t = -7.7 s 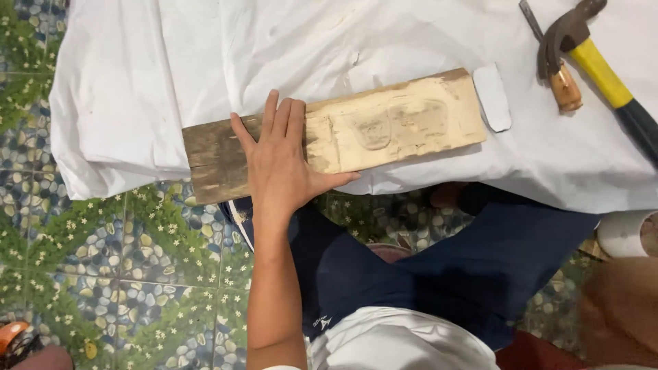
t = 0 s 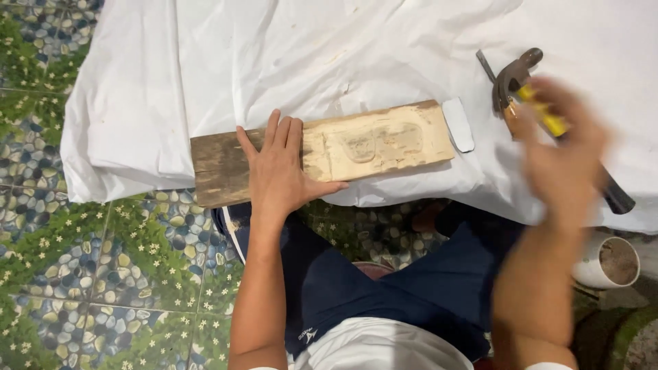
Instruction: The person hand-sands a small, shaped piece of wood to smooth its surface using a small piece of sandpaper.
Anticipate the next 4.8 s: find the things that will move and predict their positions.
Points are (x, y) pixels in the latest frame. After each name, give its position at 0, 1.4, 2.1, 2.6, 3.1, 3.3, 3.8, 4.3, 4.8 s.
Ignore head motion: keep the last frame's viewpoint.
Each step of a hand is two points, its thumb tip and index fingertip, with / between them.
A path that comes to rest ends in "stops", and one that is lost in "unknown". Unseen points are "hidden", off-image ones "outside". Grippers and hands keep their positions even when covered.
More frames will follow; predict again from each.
small gray-white piece of sandpaper: (458, 125) (412, 117) (407, 132) (400, 129) (405, 137) (397, 134) (382, 129) (386, 142) (385, 136)
left hand: (348, 188)/(294, 120) (348, 182)/(306, 119) (340, 185)/(302, 120) (344, 190)/(307, 124) (341, 193)/(305, 127) (343, 192)/(306, 126) (334, 177)/(300, 113) (333, 180)/(299, 114) (340, 182)/(306, 118)
right hand: (592, 102)/(597, 84) (418, 118)/(409, 108) (407, 129)/(401, 121) (404, 131)/(397, 124) (408, 135)/(399, 128) (406, 134)/(396, 125) (386, 124)/(378, 119) (389, 129)/(386, 125) (390, 124)/(387, 121)

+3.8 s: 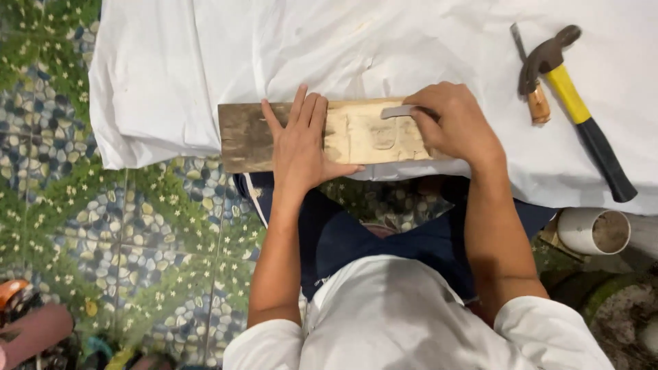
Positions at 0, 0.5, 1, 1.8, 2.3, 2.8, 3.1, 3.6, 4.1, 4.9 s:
small gray-white piece of sandpaper: (405, 111) (409, 126) (407, 118) (425, 124) (429, 126) (449, 132) (450, 131) (453, 131) stops
left hand: (356, 167)/(326, 102) (355, 169)/(324, 102) (362, 172)/(331, 106) (360, 173)/(330, 107) (360, 175)/(330, 110) (358, 177)/(329, 109) (359, 173)/(330, 109) (360, 171)/(336, 102) (359, 172)/(336, 105) (369, 173)/(336, 106)
right hand: (414, 117)/(406, 110) (416, 123)/(414, 118) (419, 117)/(415, 113) (430, 120)/(425, 115) (440, 124)/(434, 118) (445, 132)/(445, 125) (445, 128)/(449, 124) (448, 124)/(453, 123) (447, 123)/(450, 122) (454, 127)/(457, 119)

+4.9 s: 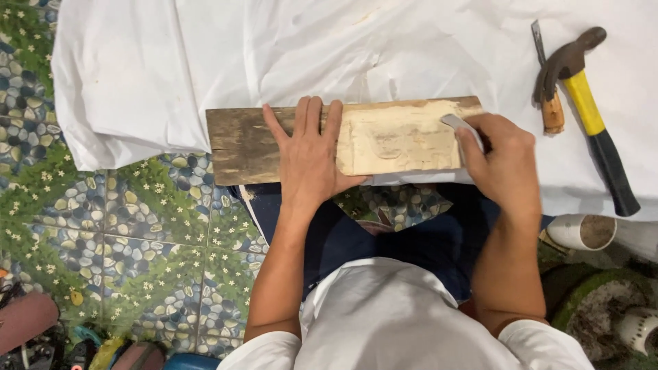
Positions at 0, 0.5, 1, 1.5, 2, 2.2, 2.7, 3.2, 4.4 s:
small gray-white piece of sandpaper: (462, 126) (457, 126) (458, 133) (463, 121) (472, 127) (470, 133) (476, 151) (401, 159) (372, 150)
right hand: (464, 134)/(468, 125) (460, 132)/(464, 123) (457, 138)/(463, 128) (462, 127)/(465, 121) (468, 131)/(470, 125) (470, 135)/(469, 129) (470, 153)/(476, 149) (398, 161)/(399, 158) (363, 147)/(372, 152)

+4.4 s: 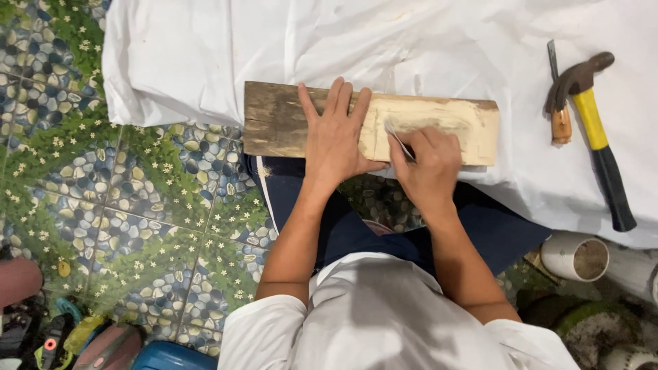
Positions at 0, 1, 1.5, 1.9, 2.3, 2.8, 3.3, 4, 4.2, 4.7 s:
small gray-white piece of sandpaper: (398, 139) (411, 155) (406, 147) (404, 143) (400, 140) (401, 141) (462, 143) (452, 161) (454, 154) (451, 164)
right hand: (390, 136)/(398, 141) (402, 147)/(407, 150) (395, 143)/(402, 145) (394, 135)/(400, 140) (392, 133)/(398, 139) (390, 135)/(397, 140) (452, 142)/(462, 145) (448, 155)/(456, 157) (450, 148)/(459, 149) (450, 155)/(455, 152)

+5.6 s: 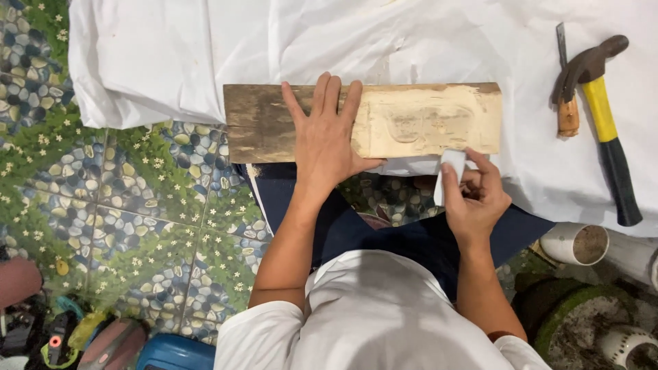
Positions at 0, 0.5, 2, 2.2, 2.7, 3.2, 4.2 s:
small gray-white piece of sandpaper: (450, 172) (461, 162) (475, 163) (462, 160) (456, 165) (465, 154) (462, 148)
carved wooden plank: (363, 122) (361, 125) (362, 122) (364, 120) (360, 116) (364, 111) (362, 104)
left hand: (378, 162)/(352, 82) (384, 164)/(355, 88) (382, 162)/(354, 84) (380, 158)/(354, 80) (376, 152)/(352, 76) (378, 149)/(361, 73) (376, 143)/(352, 64)
right hand: (449, 165)/(469, 151) (459, 155)/(469, 160) (472, 157)/(482, 164) (464, 151)/(473, 164) (458, 152)/(468, 160) (467, 144)/(475, 151) (464, 134)/(470, 144)

